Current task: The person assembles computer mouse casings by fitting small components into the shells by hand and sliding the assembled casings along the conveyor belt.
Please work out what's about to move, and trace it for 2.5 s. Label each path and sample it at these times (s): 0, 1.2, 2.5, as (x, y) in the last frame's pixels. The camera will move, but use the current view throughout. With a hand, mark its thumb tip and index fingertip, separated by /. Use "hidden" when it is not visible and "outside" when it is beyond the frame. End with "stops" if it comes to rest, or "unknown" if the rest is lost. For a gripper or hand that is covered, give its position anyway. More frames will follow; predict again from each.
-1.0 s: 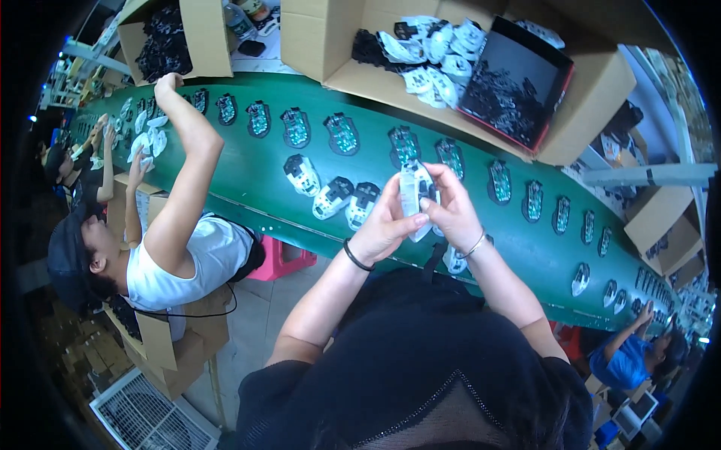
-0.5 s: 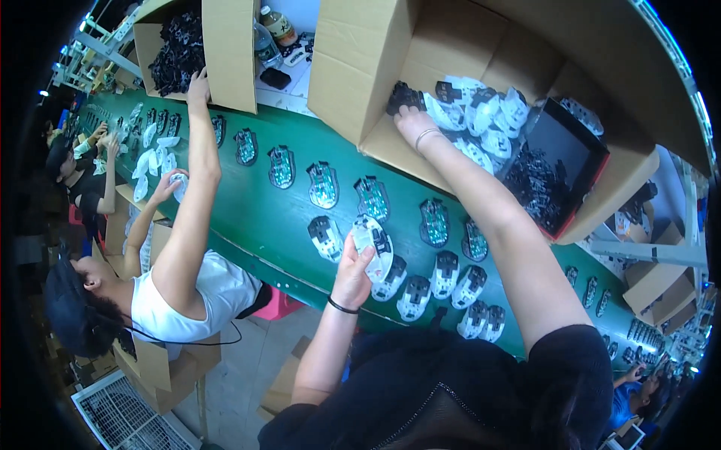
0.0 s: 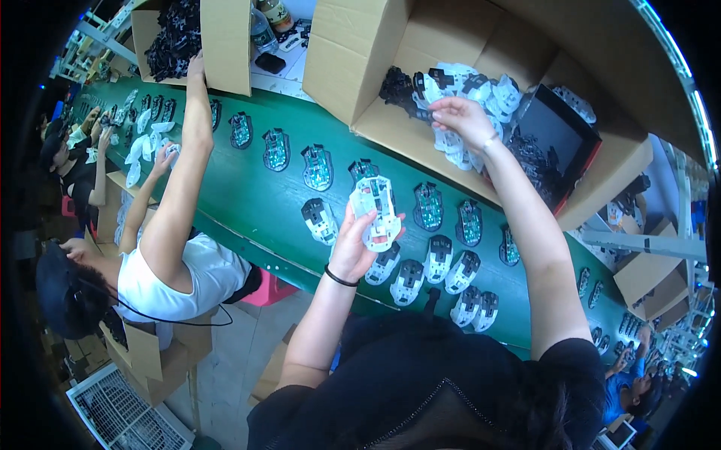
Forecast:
white mouse shell: (376, 213) (432, 283) (461, 312)
small black plastic component: (421, 114) hidden (470, 315)
left hand: (375, 213)/(371, 190) (428, 285)/(427, 250) (454, 292)/(465, 269)
right hand: (434, 115)/(429, 110) (433, 318)/(442, 309) (488, 327)/(487, 317)

